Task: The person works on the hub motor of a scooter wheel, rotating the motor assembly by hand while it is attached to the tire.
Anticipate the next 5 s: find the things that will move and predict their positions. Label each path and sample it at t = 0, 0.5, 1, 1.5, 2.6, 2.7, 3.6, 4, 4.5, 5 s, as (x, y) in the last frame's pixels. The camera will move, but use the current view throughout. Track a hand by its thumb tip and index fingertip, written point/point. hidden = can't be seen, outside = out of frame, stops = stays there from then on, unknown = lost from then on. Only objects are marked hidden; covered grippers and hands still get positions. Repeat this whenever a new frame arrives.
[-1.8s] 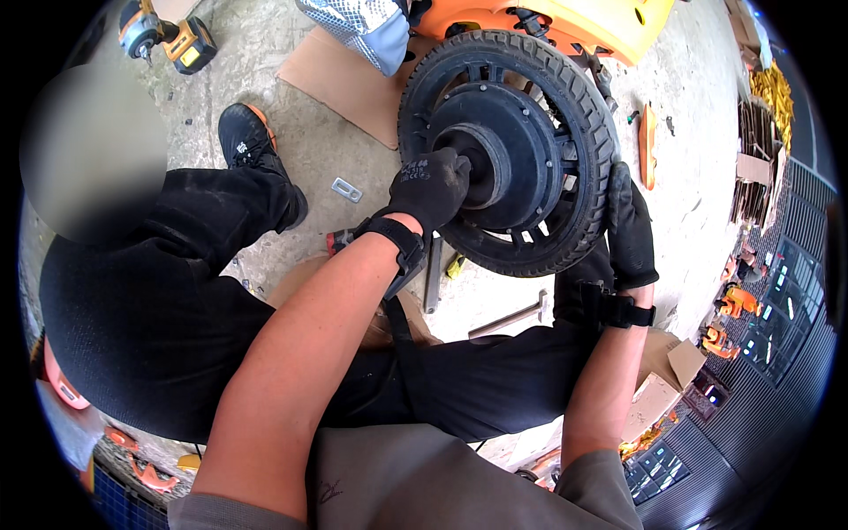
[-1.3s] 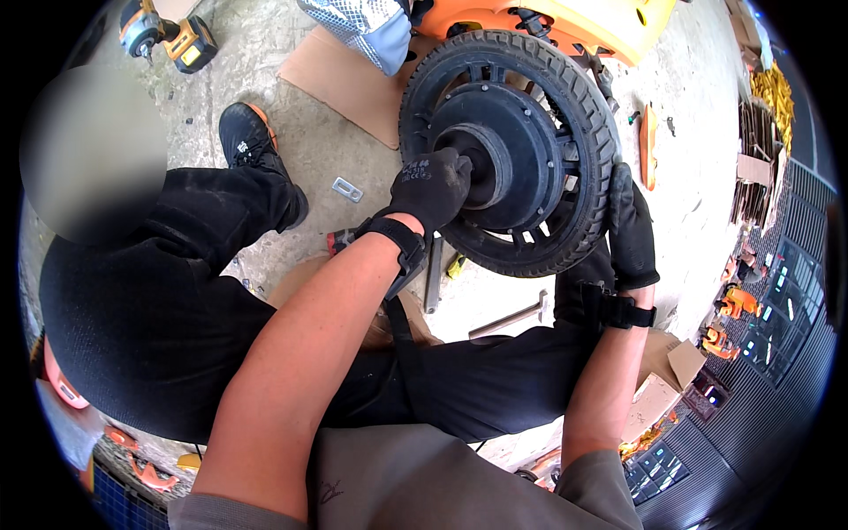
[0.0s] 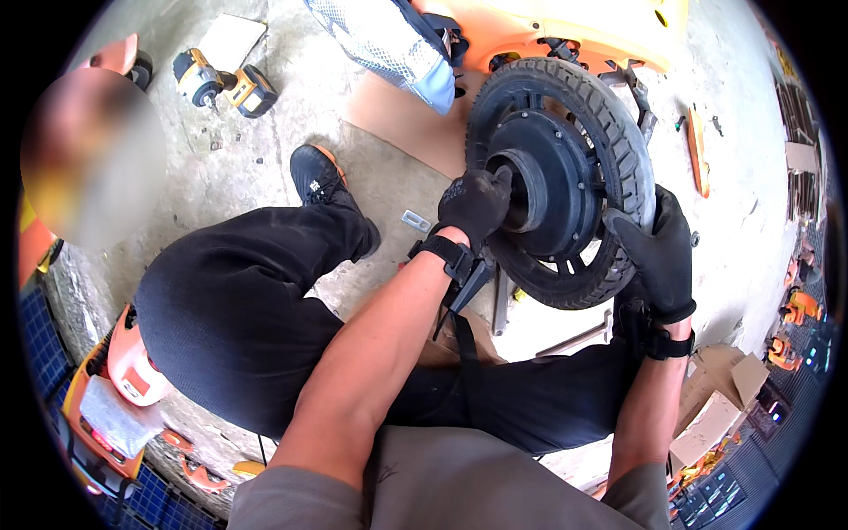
black scooter wheel with hub motor: (559, 183) (536, 174) (566, 169) (564, 200) (571, 207) (571, 203) (575, 200) (568, 192) (564, 192) (571, 192)
left hand: (509, 170)/(495, 190) (472, 162)/(461, 169) (544, 139)/(537, 118) (550, 148)/(546, 137) (552, 141)/(549, 84) (535, 127)/(547, 82) (511, 172)/(558, 90) (524, 195)/(522, 133) (519, 224)/(532, 174) (512, 230)/(544, 167)
right hand: (611, 215)/(632, 190) (599, 215)/(611, 177) (569, 226)/(599, 188) (594, 237)/(589, 203) (593, 252)/(577, 212) (594, 253)/(580, 211) (605, 254)/(594, 218) (605, 252)/(599, 219) (616, 241)/(610, 209) (623, 235)/(613, 206)

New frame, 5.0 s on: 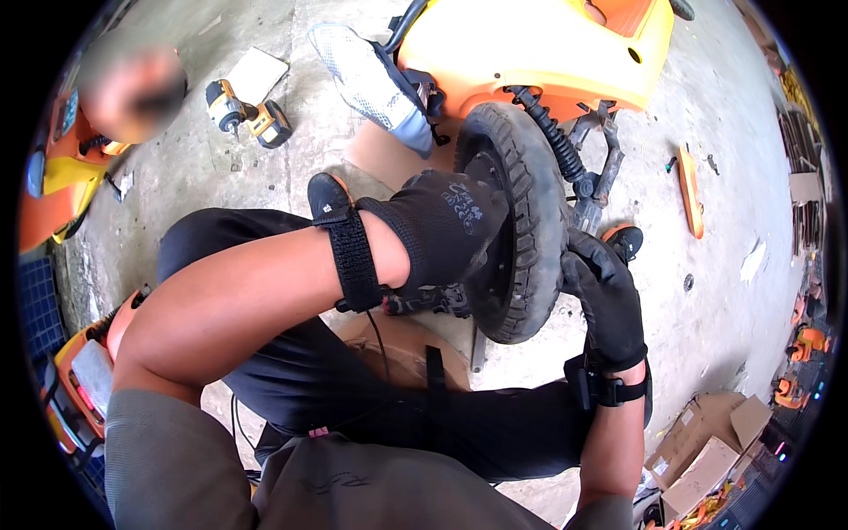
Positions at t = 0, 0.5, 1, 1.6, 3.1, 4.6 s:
left hand: (459, 256)/(492, 200) (486, 253)/(506, 200) (512, 209)/(504, 204) (498, 199)/(500, 183) (460, 186)/(493, 129) (485, 222)/(498, 172)
right hand: (569, 262)/(563, 236) (564, 267)/(561, 245) (548, 266)/(551, 242) (547, 268)/(554, 240) (542, 316)/(587, 262) (536, 306)/(578, 248)

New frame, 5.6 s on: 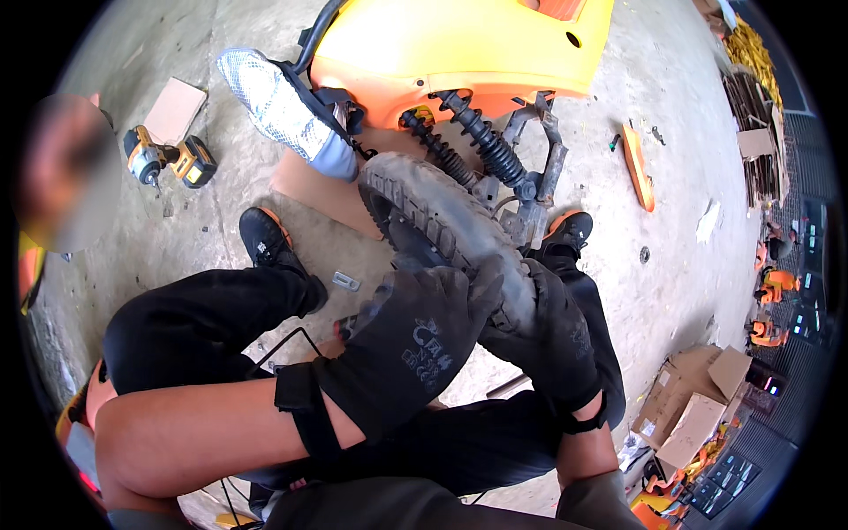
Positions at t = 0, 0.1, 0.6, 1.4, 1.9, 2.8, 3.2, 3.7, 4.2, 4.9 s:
black scooter wheel with hub motor: (450, 238) (454, 237) (464, 246) (447, 238) (441, 245) (463, 252) (467, 254) (465, 251) (464, 259) (462, 261)
left hand: (452, 315)/(483, 259) (440, 301)/(478, 247) (421, 270)/(449, 195) (453, 272)/(484, 222) (479, 275)/(507, 240) (411, 243)/(404, 190) (411, 250)/(401, 201) (424, 252)/(409, 213) (417, 246)/(397, 226) (430, 266)/(427, 223)
right hand: (485, 335)/(526, 268) (485, 334)/(528, 268) (487, 332)/(532, 266) (485, 325)/(523, 258) (509, 320)/(537, 249) (494, 331)/(533, 262) (492, 330)/(533, 257) (483, 334)/(522, 266) (493, 333)/(519, 274) (500, 334)/(518, 274)

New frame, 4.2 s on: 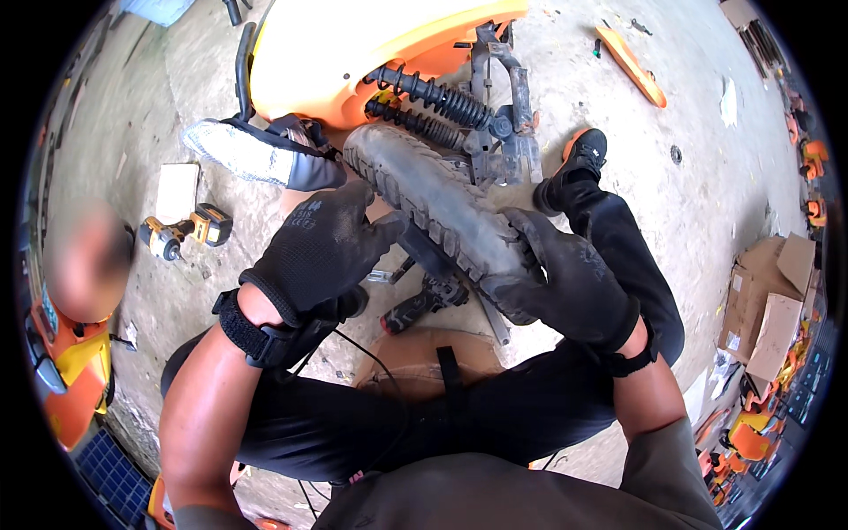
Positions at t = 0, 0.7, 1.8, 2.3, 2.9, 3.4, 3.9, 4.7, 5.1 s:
left hand: (391, 225)/(371, 212) (407, 238)/(394, 199) (399, 232)/(387, 203) (397, 228)/(389, 190) (407, 241)/(386, 198) (410, 236)/(390, 200) (396, 239)/(375, 202) stops

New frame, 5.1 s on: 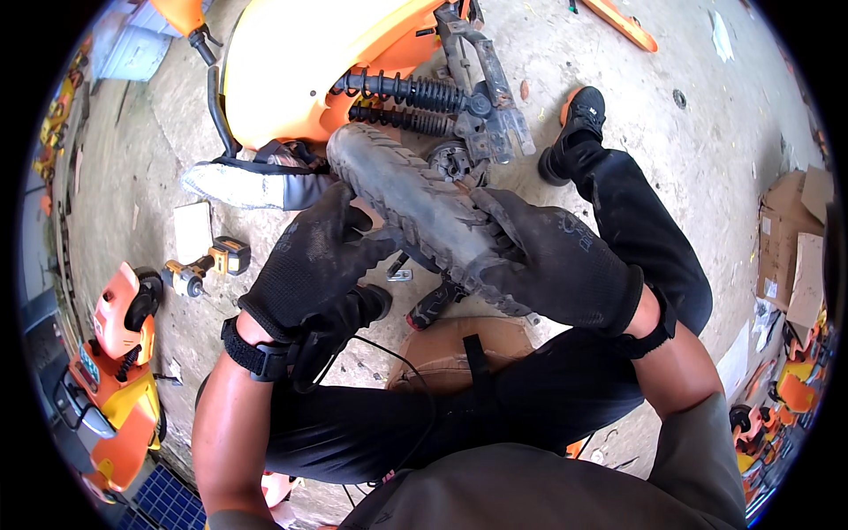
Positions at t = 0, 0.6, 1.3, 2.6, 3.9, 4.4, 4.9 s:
black scooter wheel with hub motor: (427, 217) (426, 217) (433, 219) (445, 222) (400, 219) (406, 219) (418, 213)
left hand: (390, 241)/(365, 207) (398, 239)/(381, 194) (434, 262)/(406, 152) (403, 246)/(395, 165) (379, 212)/(360, 141) (391, 220)/(375, 150) (378, 217)/(382, 157)
right hand: (486, 268)/(483, 189) (484, 269)/(485, 186) (479, 272)/(470, 184) (495, 290)/(496, 244) (482, 295)/(476, 219) (473, 305)/(465, 230) (463, 302)/(467, 231)

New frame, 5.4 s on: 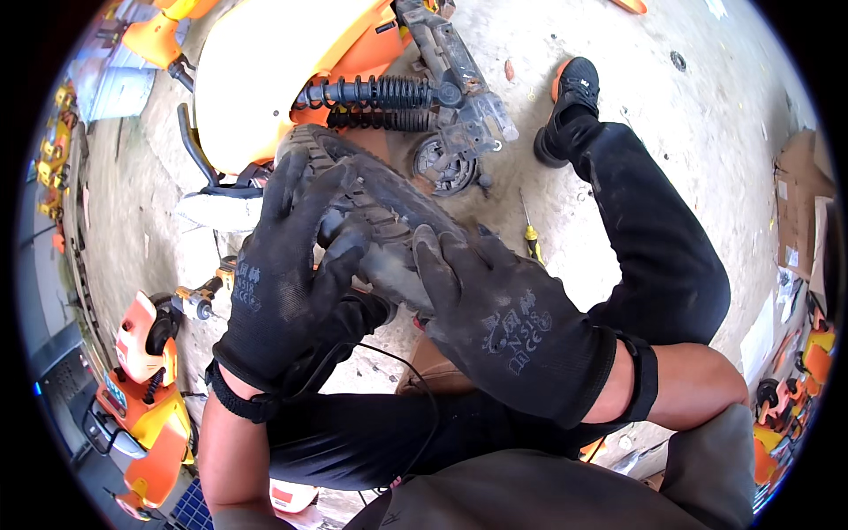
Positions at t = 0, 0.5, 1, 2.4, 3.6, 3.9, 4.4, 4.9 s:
left hand: (353, 243)/(339, 171) (358, 247)/(337, 172) (360, 245)/(344, 171) (375, 244)/(353, 171) (368, 252)/(353, 169) (373, 248)/(350, 164) stops
right hand: (442, 317)/(438, 243) (441, 317)/(439, 243) (451, 327)/(438, 244) (470, 310)/(452, 218) (453, 307)/(457, 223) (452, 307)/(454, 226) (457, 308)/(453, 225) (454, 306)/(448, 223)

